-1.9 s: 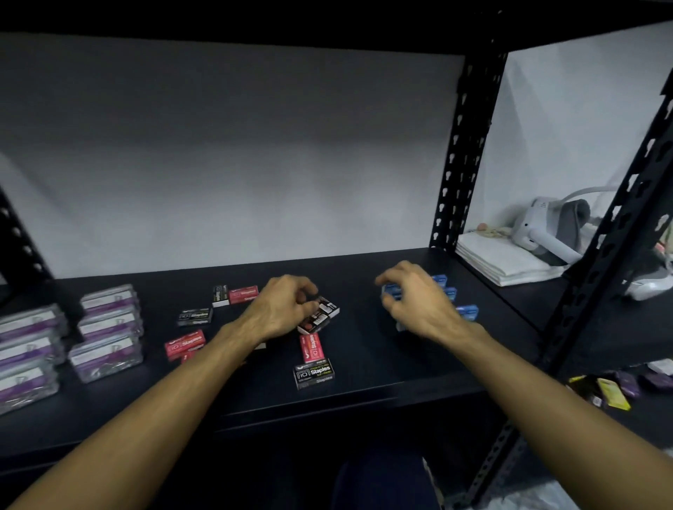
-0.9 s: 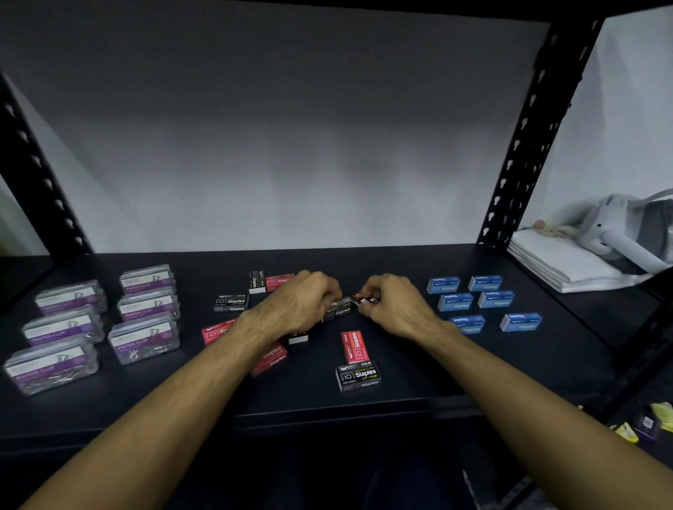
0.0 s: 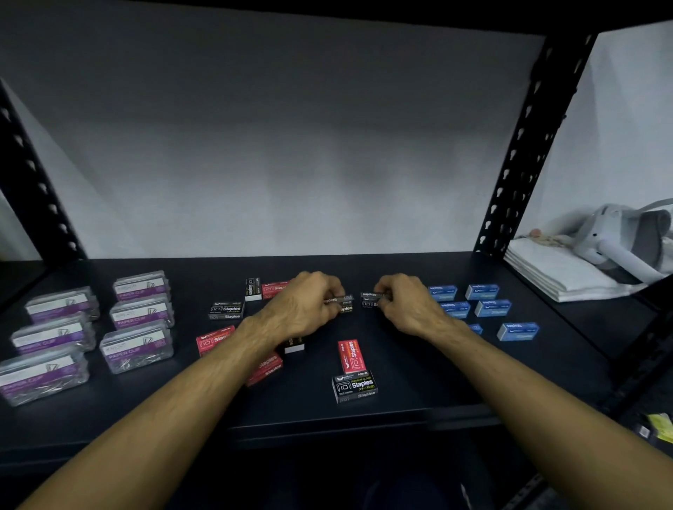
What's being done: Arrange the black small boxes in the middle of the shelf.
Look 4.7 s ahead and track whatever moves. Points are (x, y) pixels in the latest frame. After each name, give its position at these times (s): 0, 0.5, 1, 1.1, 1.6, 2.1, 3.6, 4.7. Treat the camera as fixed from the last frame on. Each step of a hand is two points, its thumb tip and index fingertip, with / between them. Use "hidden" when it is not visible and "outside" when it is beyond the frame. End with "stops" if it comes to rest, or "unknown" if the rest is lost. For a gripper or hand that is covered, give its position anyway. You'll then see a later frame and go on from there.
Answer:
black staple box: (341, 304) (360, 298) stops
black staple box: (372, 300) (388, 297) stops
black staple box: (226, 310) (226, 310) (226, 310) (226, 310) (226, 310) (228, 311) (223, 308) (230, 296)
black staple box: (252, 289) (252, 289) (252, 289) (252, 289) (252, 289) (255, 294) (266, 293) (276, 294)
left hand: (339, 304)/(342, 295) (356, 297)/(359, 294) (362, 292)/(357, 277) (351, 284)/(346, 270) (227, 310)/(232, 288) (224, 314)/(232, 304) (219, 312)/(225, 302) (225, 297)/(234, 293)
right hand: (386, 296)/(377, 295) (409, 294)/(393, 288) (412, 291)/(395, 279) (408, 285)/(394, 270) (290, 282)/(282, 273) (258, 304)/(236, 288) (264, 300)/(264, 295) (283, 296)/(274, 293)

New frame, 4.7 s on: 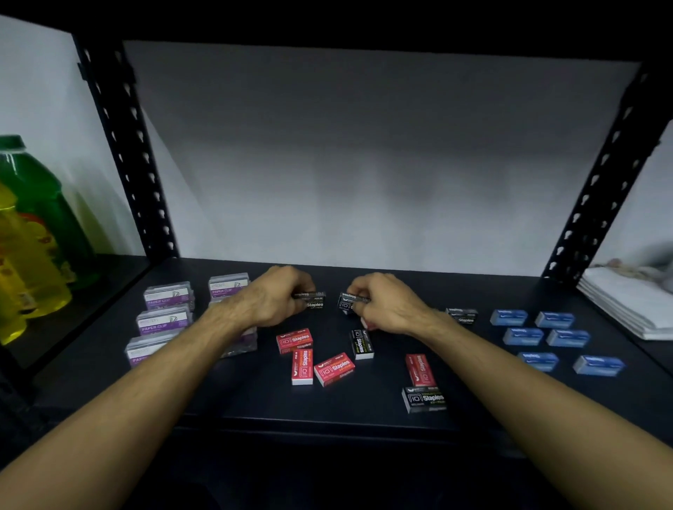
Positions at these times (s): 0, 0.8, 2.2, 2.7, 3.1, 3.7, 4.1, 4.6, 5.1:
black staple box: (311, 301) (422, 325) (425, 331) stops
black staple box: (350, 303) (474, 335) hidden (482, 344) stops
black staple box: (362, 344) (362, 344) (362, 344) (363, 344) (361, 343) (369, 343) (364, 349) (386, 338) (450, 350)
black staple box: (424, 399) (424, 399) (424, 399) (419, 397) (422, 398) (419, 395) (415, 398) (450, 368) (480, 352)
left hand: (304, 301)/(312, 298) (418, 326)/(422, 315) (369, 322)/(369, 298) (369, 339)/(359, 329) (377, 346)/(362, 341) (368, 344)/(371, 331) (353, 354)/(367, 339) (383, 344)/(384, 336) (446, 352)/(449, 343)
right hand: (356, 305)/(347, 301) (487, 332)/(468, 325) (439, 344)/(426, 323) (418, 403)/(403, 377) (421, 406)/(400, 378) (418, 410)/(404, 383) (410, 412)/(398, 382) (450, 372)/(439, 359) (493, 350)/(476, 339)

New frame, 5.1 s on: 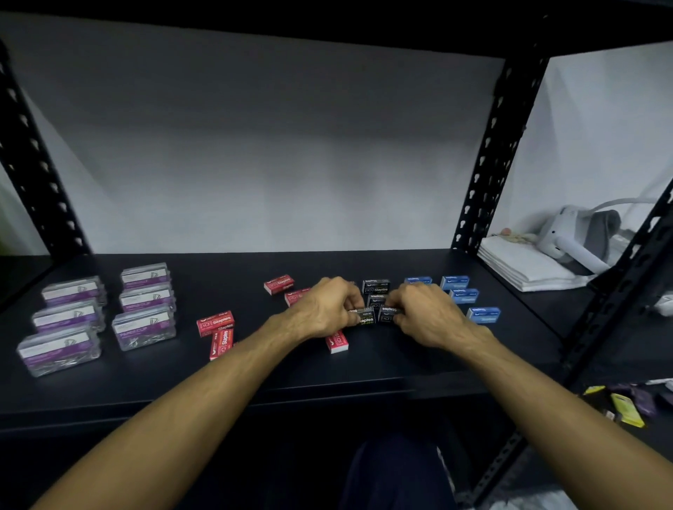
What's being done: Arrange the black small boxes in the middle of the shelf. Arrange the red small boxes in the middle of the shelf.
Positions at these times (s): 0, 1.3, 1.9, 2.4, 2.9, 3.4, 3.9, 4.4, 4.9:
black staple box: (363, 315) (349, 318) stops
red staple box: (279, 284) (279, 284) (279, 284) (279, 284) (279, 283) (272, 284) (264, 289) (249, 293) (248, 290)
red staple box: (297, 297) (297, 297) (297, 297) (297, 297) (294, 297) (298, 296) (301, 300) (283, 290) (281, 288)
left hand: (358, 317)/(361, 309) (346, 318)/(349, 309) (296, 287)/(298, 284) (271, 283)/(270, 275) (277, 288)/(275, 279) (262, 289)/(269, 277) (259, 293)/(266, 276) (245, 291)/(249, 285) (242, 290)/(248, 286)
right hand: (397, 311)/(386, 304) (390, 311)/(378, 307) (366, 310)/(361, 297) (314, 294)/(310, 288) (302, 289)/(291, 279) (300, 293)/(292, 279) (304, 298)/(296, 286) (290, 284)/(285, 279) (286, 282)/(282, 276)

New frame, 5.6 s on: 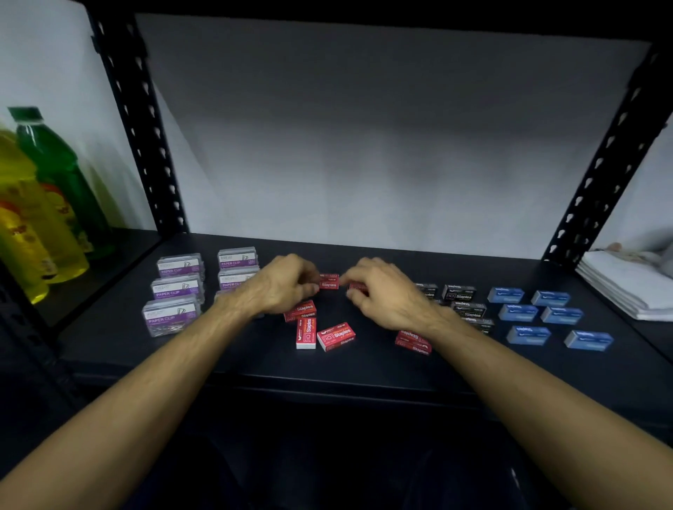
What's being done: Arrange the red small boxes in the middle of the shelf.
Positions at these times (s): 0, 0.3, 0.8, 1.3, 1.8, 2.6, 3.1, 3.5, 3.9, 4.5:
red staple box: (301, 311) (311, 306) (312, 306) (314, 309) (312, 312) (326, 295) stops
red staple box: (335, 335) (333, 337) (347, 339) (351, 332) (351, 333) (360, 298) stops
red staple box: (306, 332) (306, 332) (306, 332) (306, 332) (306, 332) (306, 332) (306, 332) (306, 332) (310, 332) (328, 331)
left hand: (317, 286)/(318, 282) (315, 302)/(316, 301) (315, 306)/(322, 288) (306, 306)/(321, 296) (310, 309)/(322, 300) (317, 292)/(327, 287) (321, 291)/(328, 274) (325, 314)/(312, 306) (323, 338)/(305, 328) (327, 336)/(339, 323)
right hand: (347, 288)/(339, 278) (336, 330)/(325, 312) (346, 339)/(344, 323) (355, 336)/(351, 321) (358, 335)/(351, 323) (382, 297)/(368, 293) (379, 295)/(372, 286) (397, 301)/(392, 294) (427, 324)/(417, 325) (426, 334)/(428, 339)

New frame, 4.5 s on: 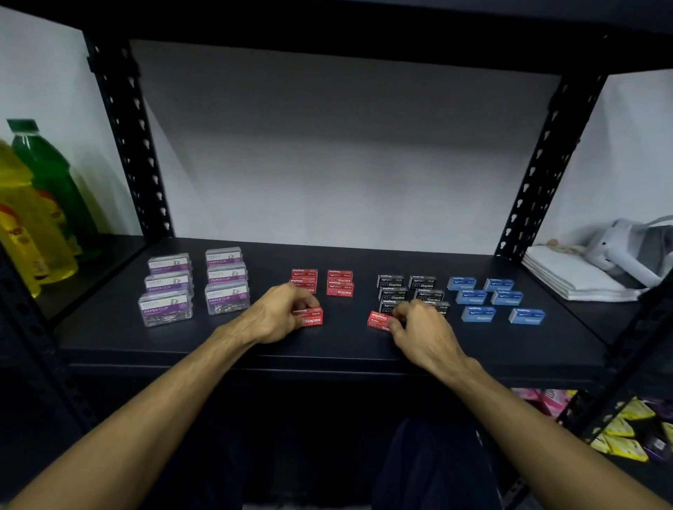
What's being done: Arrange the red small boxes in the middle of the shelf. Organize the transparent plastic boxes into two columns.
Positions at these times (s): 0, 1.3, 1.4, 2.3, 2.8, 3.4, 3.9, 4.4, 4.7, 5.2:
red staple box: (308, 317) (310, 316) (311, 317) (305, 314) (303, 302) (295, 302) stops
red staple box: (380, 321) (365, 317) (366, 316) (351, 317) (338, 303) (331, 299) (324, 296) stops
clear paper clip box: (166, 307) (166, 307) (166, 307) (166, 307) (166, 307) (166, 307) (172, 309) (180, 305) (189, 303) (187, 303)
clear paper clip box: (227, 298) (227, 298) (227, 298) (227, 298) (227, 298) (227, 298) (207, 298) (219, 297) (224, 300) (229, 300)
left hand: (307, 319)/(318, 308) (303, 317)/(318, 305) (303, 316)/(318, 304) (300, 311)/(308, 301) (297, 298)/(304, 288) (242, 273)/(249, 257) (170, 299)/(173, 279) (170, 301)/(178, 284) (177, 296)/(191, 285) (164, 264)/(167, 257)
right hand: (393, 314)/(395, 320) (362, 321)/(363, 316) (360, 321)/(360, 317) (359, 319)/(352, 310) (352, 303)/(343, 296) (307, 283)/(309, 267) (216, 295)/(212, 268) (233, 291)/(222, 276) (234, 293)/(224, 277) (220, 277)/(222, 263)

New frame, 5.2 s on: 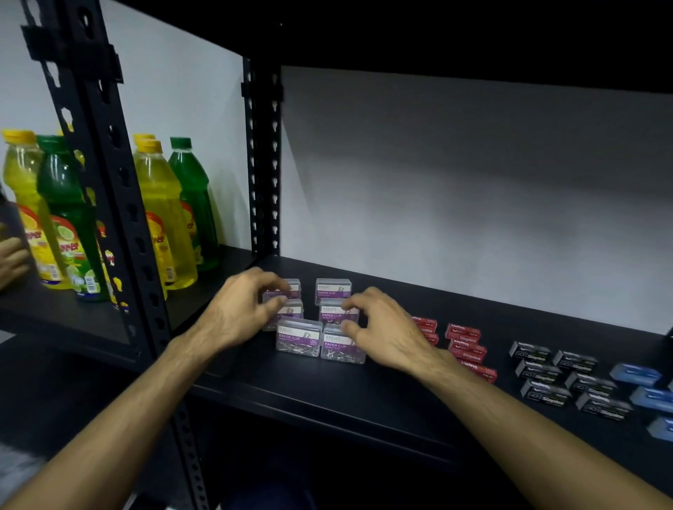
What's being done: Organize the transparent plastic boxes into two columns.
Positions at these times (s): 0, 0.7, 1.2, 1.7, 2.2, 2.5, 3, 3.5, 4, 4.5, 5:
clear paper clip box: (287, 310) (290, 311) (303, 311) (306, 319) (304, 317) (310, 316) stops
clear paper clip box: (336, 312) (334, 313) (335, 314) (341, 322) (343, 321) (348, 322) (353, 323) stops
clear paper clip box: (288, 288) (288, 288) (288, 288) (288, 288) (288, 288) (288, 288) (288, 288) (287, 292) (301, 292) (319, 302) (319, 308)
clear paper clip box: (333, 289) (333, 289) (333, 289) (333, 289) (333, 289) (333, 289) (333, 289) (331, 292) (332, 293) (351, 308) (353, 312)
left hand: (286, 295)/(289, 287) (293, 299)/(301, 297) (304, 300)/(311, 300) (298, 308)/(315, 312) (303, 340)/(317, 303) (305, 337)/(322, 303) (314, 302)/(319, 269) (285, 290)/(289, 279) (302, 286)/(305, 275) (318, 291)/(331, 290) (319, 297)/(335, 301)
right hand: (341, 318)/(341, 301) (343, 299)/(332, 293) (344, 301)/(333, 295) (348, 311)/(339, 307) (338, 351)/(335, 301) (342, 348)/(341, 302) (337, 327)/(342, 283) (339, 274)/(331, 269) (339, 277)/(328, 278) (357, 291)/(345, 294) (359, 299)/(347, 301)

